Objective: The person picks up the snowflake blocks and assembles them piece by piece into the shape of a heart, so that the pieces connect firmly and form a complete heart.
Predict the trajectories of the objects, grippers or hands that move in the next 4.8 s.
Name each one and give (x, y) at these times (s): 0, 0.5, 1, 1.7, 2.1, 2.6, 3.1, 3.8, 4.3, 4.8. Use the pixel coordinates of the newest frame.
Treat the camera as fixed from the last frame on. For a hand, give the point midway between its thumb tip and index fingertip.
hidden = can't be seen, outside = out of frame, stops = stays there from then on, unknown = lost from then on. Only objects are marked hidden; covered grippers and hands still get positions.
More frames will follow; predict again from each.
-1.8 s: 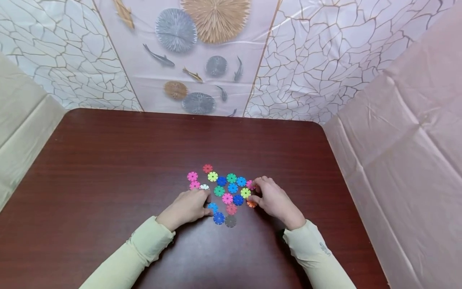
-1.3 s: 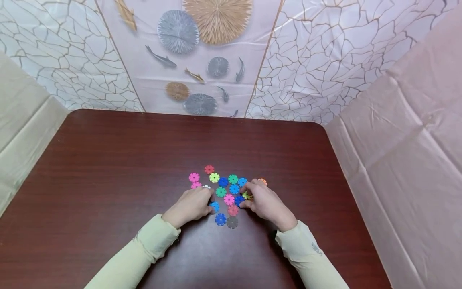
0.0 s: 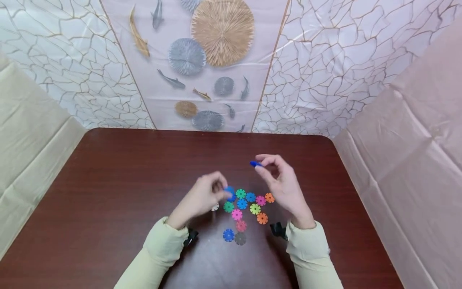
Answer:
light blue snowflake block: (229, 193) (224, 160) (225, 164) (226, 165) (226, 166) (226, 168) (226, 164) (223, 164) (214, 159) (217, 160)
dark blue snowflake block: (255, 164) (249, 164) (240, 165) (239, 166) (237, 167) (235, 168) (235, 166) (231, 171) (223, 168) (225, 170)
left hand: (234, 194) (230, 159) (231, 158) (231, 159) (232, 161) (233, 162) (230, 163) (231, 159) (221, 155) (222, 160)
right hand: (262, 168) (255, 162) (245, 166) (244, 167) (241, 168) (239, 170) (239, 169) (234, 173) (250, 175) (251, 195)

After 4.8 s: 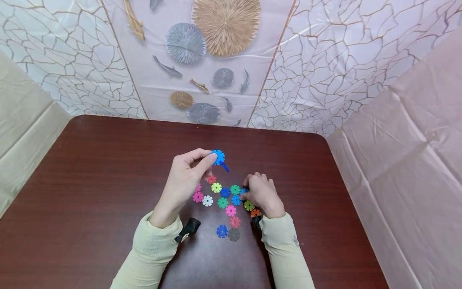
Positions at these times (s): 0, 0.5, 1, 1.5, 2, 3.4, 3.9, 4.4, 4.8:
light blue snowflake block: (217, 157) (216, 157) (214, 158) (215, 161) (218, 164) (222, 169) stops
dark blue snowflake block: (225, 167) (223, 167) (217, 171) (213, 175) (214, 176) (215, 181) (215, 181) (220, 181) (225, 181)
light blue snowflake block: (244, 193) (244, 192) (242, 190) (238, 166) (230, 168) (231, 170) (231, 170) (235, 170) (239, 166)
left hand: (222, 157) (221, 155) (220, 153) (224, 155) (226, 158) (231, 161) stops
right hand: (247, 192) (248, 188) (246, 190) (240, 169) (236, 170) (233, 171) (233, 173) (236, 171) (242, 166)

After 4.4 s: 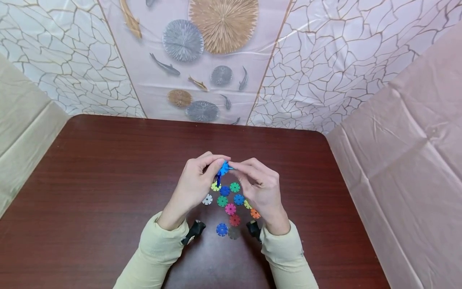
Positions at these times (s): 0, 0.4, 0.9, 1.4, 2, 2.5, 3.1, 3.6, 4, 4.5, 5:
light blue snowflake block: (224, 168) (223, 166) (217, 157) (214, 153) (213, 152) (214, 154) (221, 161) (225, 164) (225, 164) (226, 167) (225, 170)
dark blue snowflake block: (218, 180) (223, 179) (227, 158) (225, 149) (224, 145) (227, 153) (232, 160) (236, 163) (236, 164) (236, 167) (235, 170)
light blue snowflake block: (232, 168) (234, 164) (216, 144) (208, 141) (204, 142) (209, 146) (216, 155) (219, 158) (219, 158) (220, 160) (220, 163)
orange snowflake block: hidden hidden (263, 192) (262, 191) (262, 190) (256, 166) (254, 162) (252, 159) (251, 161) (248, 163) (246, 166)
left hand: (232, 160) (231, 160) (220, 155) (215, 153) (215, 155) (219, 148) (228, 159) (231, 161) (231, 162) (232, 163) (231, 166)
right hand: (234, 169) (240, 164) (255, 160) (264, 189) (267, 191) (261, 166) (260, 159) (257, 157) (256, 159) (253, 161) (251, 164)

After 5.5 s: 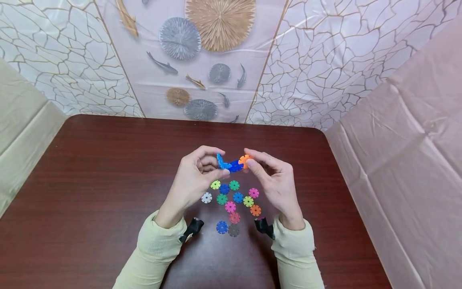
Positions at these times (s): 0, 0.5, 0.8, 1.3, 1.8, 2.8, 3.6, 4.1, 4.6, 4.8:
light blue snowflake block: (225, 165) (219, 162) (215, 162) (212, 162) (212, 163) (216, 168) (218, 172) stops
dark blue snowflake block: (235, 166) (224, 153) (218, 151) (215, 153) (216, 154) (221, 162) (226, 168) stops
light blue snowflake block: (219, 160) (207, 158) (202, 163) (199, 162) (199, 162) (203, 167) (206, 169) (206, 168) (206, 170) (209, 172)
orange snowflake block: (245, 161) (231, 145) (219, 142) (218, 144) (219, 145) (226, 153) (232, 160) (232, 159) (232, 162) (234, 163)
pink snowflake block: (253, 193) (253, 193) (253, 193) (252, 192) (253, 190) (252, 158) (246, 159) stops
left hand: (231, 162) (221, 157) (223, 152) (221, 148) (222, 150) (228, 157) (232, 163) (233, 163) (236, 165) (238, 166)
right hand: (252, 158) (250, 164) (257, 180) (258, 190) (258, 189) (255, 159) (250, 160) stops

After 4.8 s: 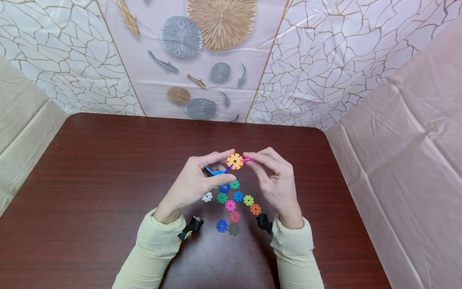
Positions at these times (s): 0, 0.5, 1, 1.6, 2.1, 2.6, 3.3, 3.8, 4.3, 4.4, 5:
light blue snowflake block: (220, 173) (223, 176) (220, 171) (218, 174) (213, 174) (210, 179) (213, 184) stops
dark blue snowflake block: (229, 169) (232, 172) (228, 167) (218, 162) (216, 165) (214, 169) (219, 173) stops
light blue snowflake block: (209, 170) (213, 172) (209, 168) (216, 180) (207, 178) (205, 180) hidden hidden hidden hidden hidden
orange snowflake block: (235, 161) (237, 164) (233, 158) (219, 153) (218, 153) (220, 158) (225, 164) stops
pink snowflake block: (247, 159) (248, 164) (245, 156) (230, 146) (229, 147) (231, 152) (235, 161) stops
light blue snowflake block: (238, 196) (238, 196) (238, 196) (238, 196) (239, 193) (247, 159) (247, 159) (246, 161) (243, 159) (243, 159) (246, 163)
left hand: (239, 165) (242, 169) (238, 162) (230, 156) (226, 147) (226, 153) (229, 161) stops
right hand: (250, 160) (250, 163) (252, 156) (244, 193) (244, 193) (252, 154) (251, 155) (250, 157) stops

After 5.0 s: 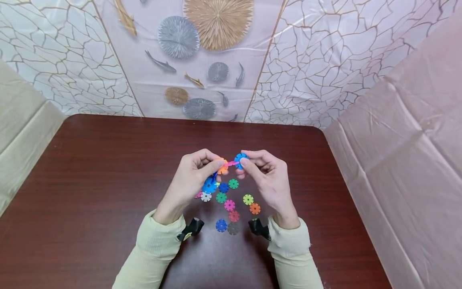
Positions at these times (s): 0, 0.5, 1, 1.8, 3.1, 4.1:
light blue snowflake block: (210, 185) (215, 182) (208, 170) (214, 206) (196, 164) (218, 148)
dark blue snowflake block: (215, 175) (219, 172) (215, 162) (214, 195) (205, 160) (229, 144)
light blue snowflake block: hidden (207, 181) (200, 164) (201, 207) (191, 161) (212, 137)
orange snowflake block: (222, 166) (225, 162) (224, 153) (214, 182) (217, 154) (240, 139)
pink snowflake block: (232, 163) (237, 158) (237, 153) (224, 173) (229, 160) (250, 145)
light blue snowflake block: (242, 161) (246, 156) (247, 154) (232, 165) (236, 163) (257, 151)
left hand: (230, 163) (229, 156) (214, 143) (234, 161) (209, 140) (218, 153)
right hand: (246, 158) (253, 153) (254, 153) (241, 163) (245, 162) (262, 146)

